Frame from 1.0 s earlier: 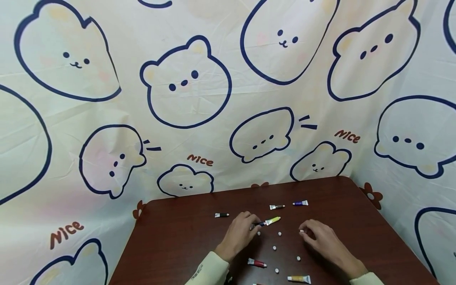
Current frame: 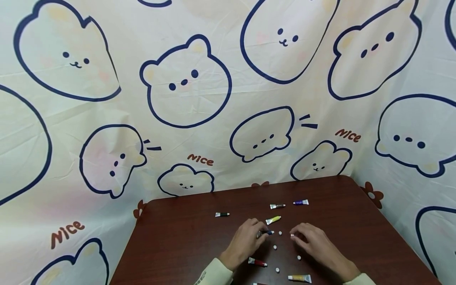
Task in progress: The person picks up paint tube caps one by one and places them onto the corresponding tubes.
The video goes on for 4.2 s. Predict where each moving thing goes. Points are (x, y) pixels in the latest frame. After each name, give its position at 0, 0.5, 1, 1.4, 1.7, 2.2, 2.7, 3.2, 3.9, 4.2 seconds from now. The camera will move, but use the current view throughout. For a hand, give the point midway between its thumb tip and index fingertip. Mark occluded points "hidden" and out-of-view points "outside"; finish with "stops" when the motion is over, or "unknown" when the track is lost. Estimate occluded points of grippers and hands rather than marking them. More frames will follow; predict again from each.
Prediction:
dark blue paint tube: (266, 232) (269, 236) (272, 240) stops
small white tube cap: (292, 236) (288, 238) (284, 240) stops
left hand: (263, 234) (266, 238) (270, 241) stops
right hand: (287, 236) (282, 239) (278, 241) stops

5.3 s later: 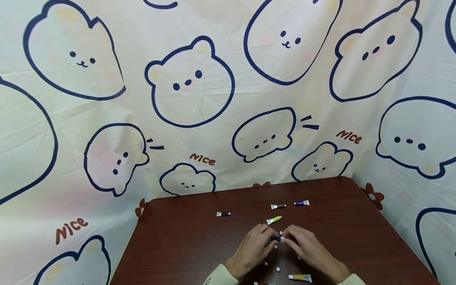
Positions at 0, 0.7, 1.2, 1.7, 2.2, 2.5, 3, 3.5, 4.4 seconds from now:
dark blue paint tube: (275, 238) (274, 238) (268, 237) (258, 234) (243, 230) (235, 231) (231, 237) (230, 240) (230, 241)
small white tube cap: (282, 238) (281, 238) (275, 236) (265, 233) (249, 228) (241, 229) (236, 236) stops
small white tube cap: (300, 257) (300, 257) (300, 257) (300, 257) (300, 257) (300, 257) (299, 253) (298, 249) (297, 245)
left hand: (273, 240) (271, 240) (264, 237) (255, 235) (240, 232) (233, 232) (227, 238) (228, 240) (228, 237)
right hand: (277, 239) (278, 242) (284, 245) (289, 249) (291, 255) (291, 257) (293, 256) (292, 252) (292, 246)

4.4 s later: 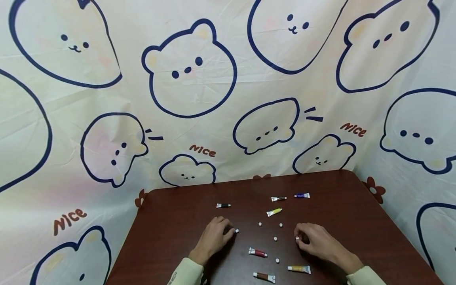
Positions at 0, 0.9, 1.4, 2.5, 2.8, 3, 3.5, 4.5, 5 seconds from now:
black paint tube: (224, 206) (224, 206) (227, 206) (228, 206) (235, 209) (238, 210) (242, 212) (249, 218) (251, 221)
small white tube cap: (297, 238) (295, 236) (294, 234) (289, 231) (286, 230) (285, 230) (284, 229) (281, 228) (277, 227)
left hand: (228, 229) (225, 208) (226, 205) (224, 208) (232, 211) (236, 212) (239, 213) (246, 220) (249, 222)
right hand: (292, 239) (290, 237) (288, 236) (283, 232) (280, 231) (279, 230) (279, 230) (275, 229) (271, 228)

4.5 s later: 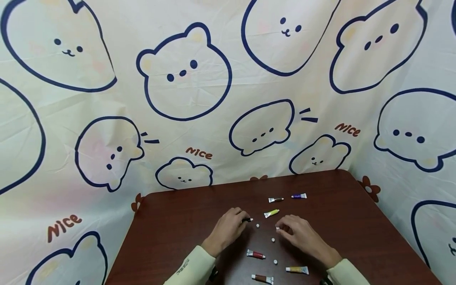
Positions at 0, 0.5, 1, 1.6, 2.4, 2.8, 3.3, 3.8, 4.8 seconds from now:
black paint tube: (246, 219) (249, 222) (251, 224) (255, 228) (258, 230) stops
small white tube cap: (278, 229) (274, 228) (273, 228) (270, 228) stops
left hand: (244, 221) (246, 223) (249, 226) (252, 229) (255, 230) stops
right hand: (272, 230) (268, 229) (268, 229) (264, 229) (261, 231) stops

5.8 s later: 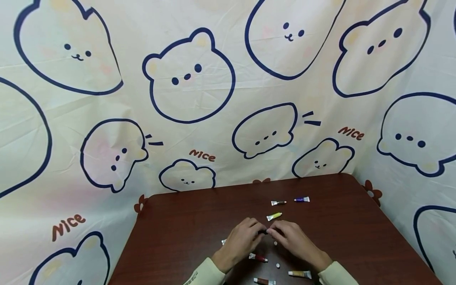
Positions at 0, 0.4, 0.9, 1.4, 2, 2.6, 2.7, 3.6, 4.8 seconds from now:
black paint tube: (261, 231) (262, 232) (262, 232) (263, 232) (263, 231) (264, 232) (264, 232) (260, 234) (252, 241)
small white tube cap: (268, 231) (270, 232) (269, 232) (270, 232) (270, 231) (270, 231) (270, 231) (267, 233) (259, 241)
left hand: (261, 233) (260, 233) (261, 233) (261, 233) (262, 233) (262, 233) (262, 233) (259, 235) (250, 242)
right hand: (263, 232) (263, 233) (263, 233) (263, 233) (264, 233) (264, 232) (264, 232) (265, 232) (277, 222)

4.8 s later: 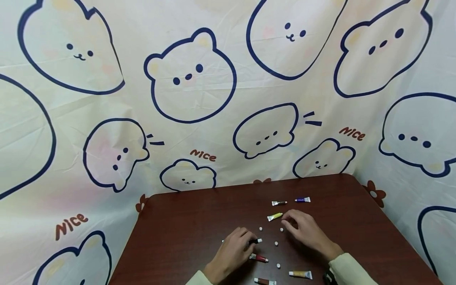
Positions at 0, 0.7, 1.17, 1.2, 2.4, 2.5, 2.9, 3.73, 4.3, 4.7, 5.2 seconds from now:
black paint tube: (253, 241) (248, 248) (243, 256) (243, 256) (231, 260) stops
small white tube cap: (260, 241) (254, 247) (249, 254) (250, 254) (237, 259) (237, 258) (235, 258) (235, 259) (235, 258) (234, 258) hidden
left hand: (251, 242) (245, 249) (239, 257) (239, 257) (228, 261) (227, 261) (226, 260) (225, 260) (225, 261) (226, 261) (230, 253)
right hand: (277, 222) (282, 217) (286, 214) (287, 214) (292, 204) (293, 203) stops

